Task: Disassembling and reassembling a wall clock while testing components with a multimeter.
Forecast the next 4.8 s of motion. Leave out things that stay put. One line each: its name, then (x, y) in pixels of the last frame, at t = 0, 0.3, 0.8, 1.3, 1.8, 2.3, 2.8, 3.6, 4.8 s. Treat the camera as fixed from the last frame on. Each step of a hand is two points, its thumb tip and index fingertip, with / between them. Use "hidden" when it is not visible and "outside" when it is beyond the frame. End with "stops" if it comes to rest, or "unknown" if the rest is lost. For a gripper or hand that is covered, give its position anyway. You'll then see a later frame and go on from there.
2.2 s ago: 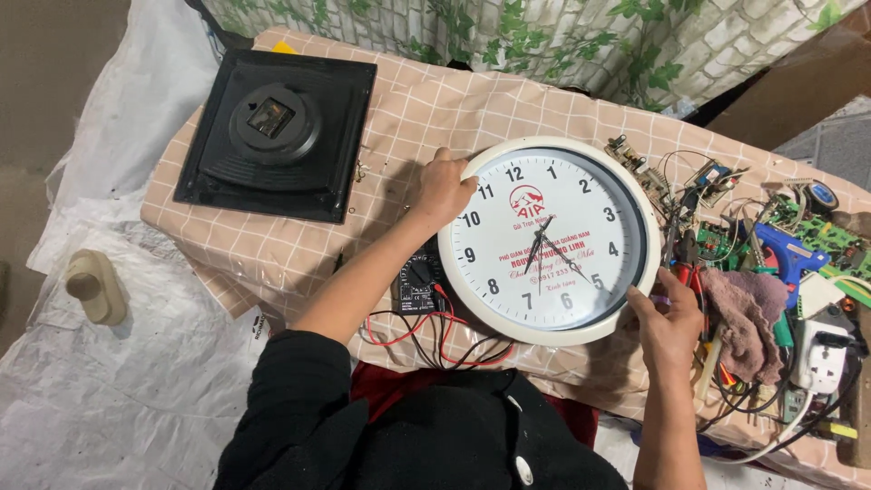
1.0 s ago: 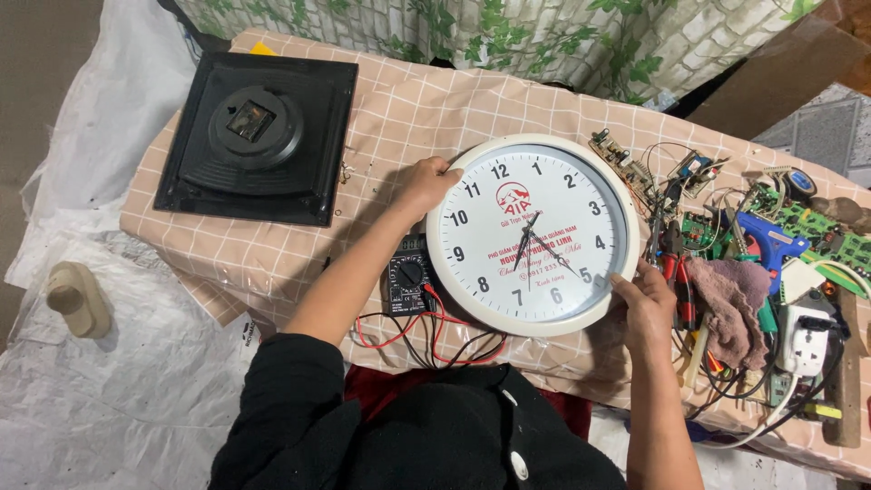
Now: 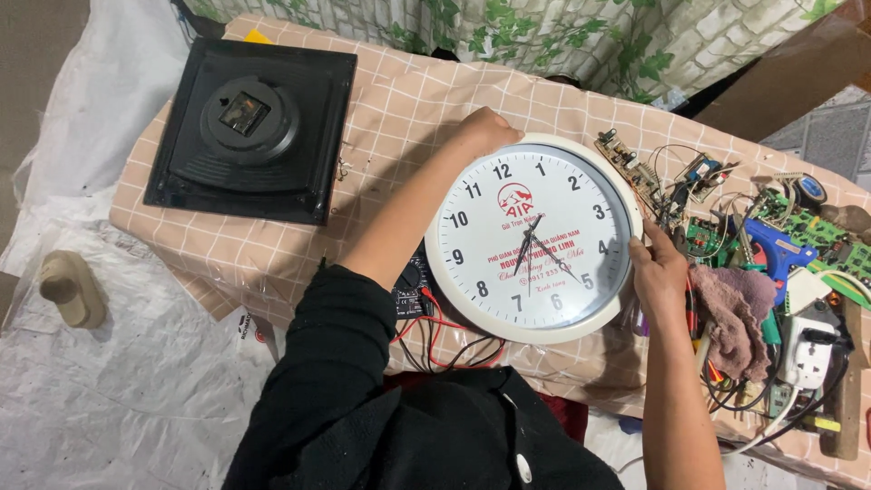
left hand: (521, 140)/(514, 142) (522, 141)/(517, 141) (495, 140)/(495, 140) (465, 166)/(464, 161) (487, 154)/(502, 132) (487, 150)/(504, 132) (440, 213)/(433, 176) (448, 191)/(452, 164) (438, 209)/(435, 205)
right hand: (634, 239)/(642, 220) (627, 237)/(633, 227) (630, 238)/(648, 212) (626, 232)/(639, 207) (626, 232)/(647, 214) (628, 231)/(634, 207) (623, 232)/(645, 212) (598, 275)/(629, 256) (621, 251)/(620, 256)

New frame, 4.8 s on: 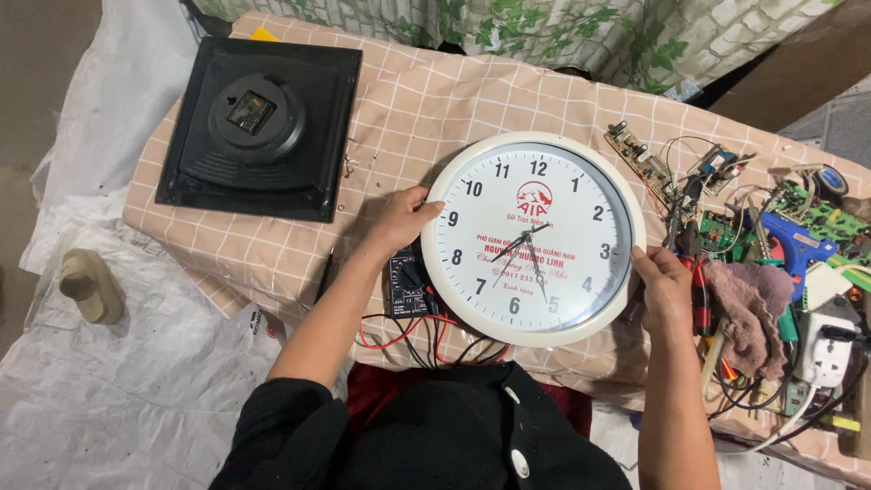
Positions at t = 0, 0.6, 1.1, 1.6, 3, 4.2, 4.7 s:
round clock body with white dial and black back: (531, 237) (530, 240) (530, 241) (533, 241) (599, 232) (587, 246) (550, 230)
round clock rim with glass cover: (532, 238) (532, 241) (533, 241) (535, 241) (603, 229) (584, 260) (546, 240)
left hand: (444, 208)/(442, 203) (441, 218)/(441, 206) (450, 213)/(439, 203) (452, 207)/(436, 205) (463, 276)/(476, 251) (461, 174)/(465, 172) (467, 193)/(469, 189)
right hand: (632, 249)/(631, 254) (627, 249)/(627, 246) (628, 248)/(629, 253) (618, 260)/(621, 253) (744, 223)/(744, 161) (724, 309)/(748, 281) (654, 260)/(654, 238)

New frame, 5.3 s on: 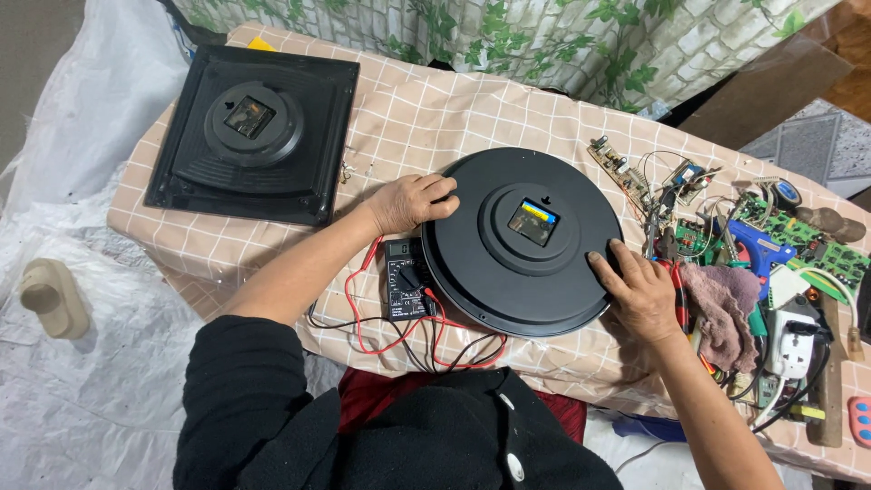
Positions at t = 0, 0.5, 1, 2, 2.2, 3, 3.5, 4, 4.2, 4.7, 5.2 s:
left hand: (450, 201)/(452, 201) (458, 203)/(460, 206) (447, 199)/(468, 197) (456, 226)/(443, 189) (455, 226)/(443, 190) (458, 197)/(444, 179) (463, 223)/(447, 192) (476, 226)/(448, 191) (479, 230)/(447, 193) (479, 221)/(446, 192) (466, 214)/(443, 188)
right hand: (609, 286)/(592, 256) (611, 288)/(593, 257) (623, 287)/(586, 257) (597, 287)/(623, 244) (592, 288)/(622, 247) (604, 267)/(631, 237) (595, 270)/(616, 257) (594, 268)/(615, 258) (596, 267)/(617, 260) (594, 265)/(620, 257) (601, 253)/(620, 248)

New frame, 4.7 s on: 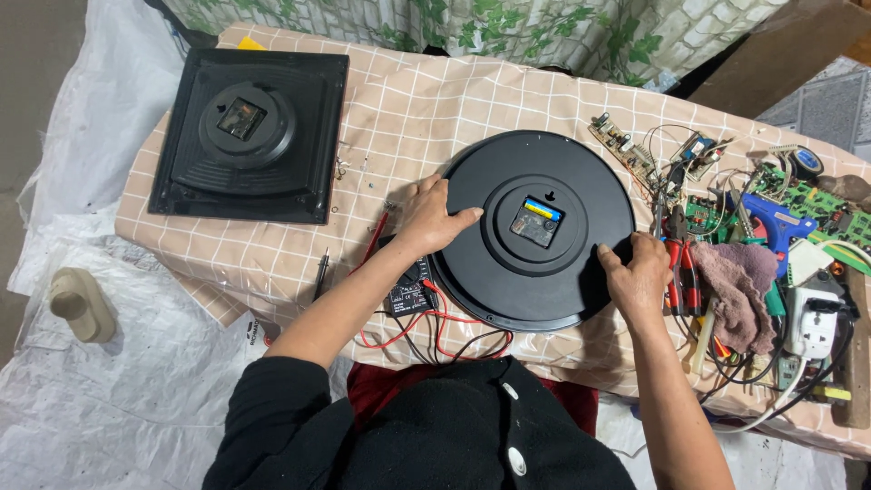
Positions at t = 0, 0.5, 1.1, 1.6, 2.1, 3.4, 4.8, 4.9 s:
round clock body with white dial and black back: (536, 227) (533, 223) (535, 204) (509, 161) (375, 194) (335, 217) (363, 221) (363, 221)
left hand: (479, 211)/(445, 182) (467, 204)/(443, 179) (452, 166)/(439, 150) (395, 123)/(393, 114) (291, 143)/(283, 128) (268, 159)/(250, 159) (492, 182)/(495, 152) (495, 183)/(491, 150)
right hand: (603, 250)/(631, 239) (610, 237)/(631, 231) (622, 198)/(635, 189) (607, 131)/(617, 128) (475, 195)/(480, 175) (556, 272)/(569, 240) (558, 335)/(572, 313) (561, 336)/(580, 313)

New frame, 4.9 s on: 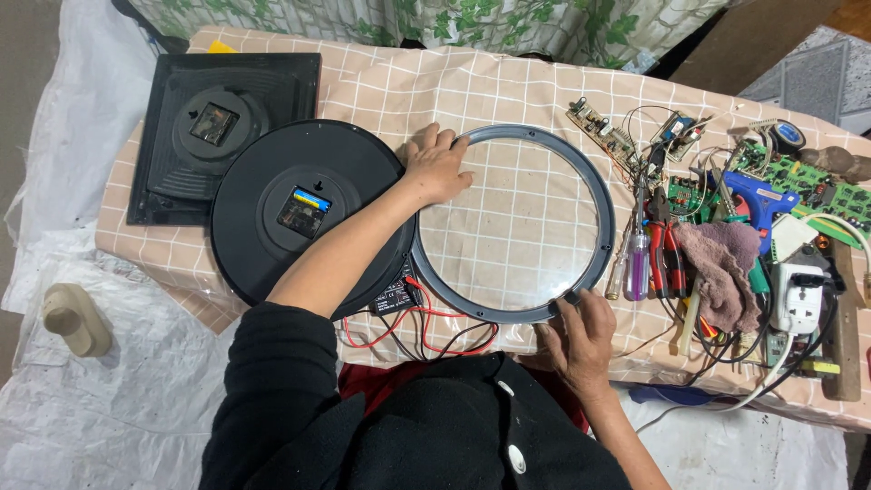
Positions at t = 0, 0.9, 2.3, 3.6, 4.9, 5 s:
round clock body with white dial and black back: (314, 218) (314, 218) (314, 218) (286, 276) (234, 198) (238, 188)
left hand: (471, 175)/(467, 142) (472, 160)/(464, 140) (454, 215)/(452, 182) (264, 212)/(258, 177) (158, 260)/(171, 242) (168, 241)/(178, 229)
right hand: (543, 325)/(561, 301) (539, 323)/(570, 299) (543, 311)/(584, 258) (366, 345)/(353, 326) (444, 336)/(441, 306) (464, 330)/(462, 300)

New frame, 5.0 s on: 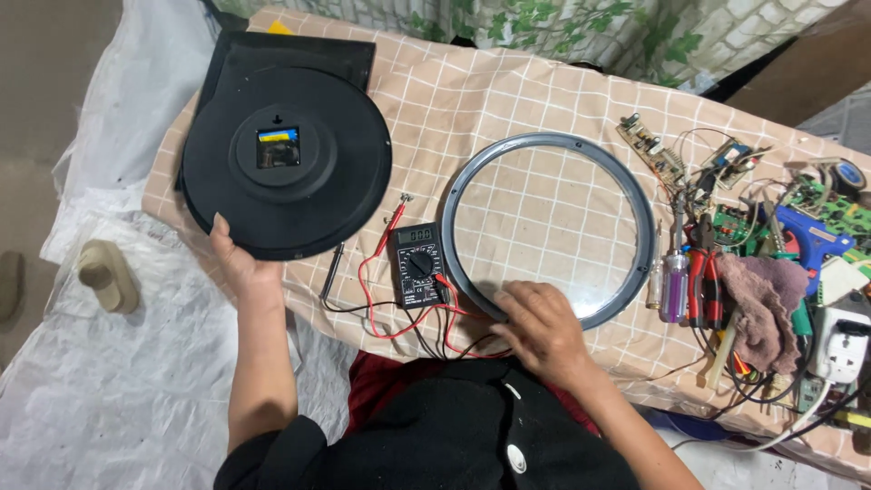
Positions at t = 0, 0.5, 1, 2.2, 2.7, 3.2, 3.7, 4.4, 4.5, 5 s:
round clock body with white dial and black back: (287, 163) (295, 150) (309, 148) stops
left hand: (217, 206)/(227, 196) (239, 188)/(245, 190) (261, 212)/(223, 204) (435, 311)/(434, 230) (478, 292)/(460, 244) (487, 303)/(478, 230) (484, 302)/(484, 236) stops
right hand: (492, 328)/(494, 298) (601, 278)/(620, 253) (534, 310)/(544, 278) (510, 277)/(517, 247) (613, 200)/(628, 175) (611, 198)/(627, 177) (610, 190)/(627, 178) (621, 182)/(628, 180) stops

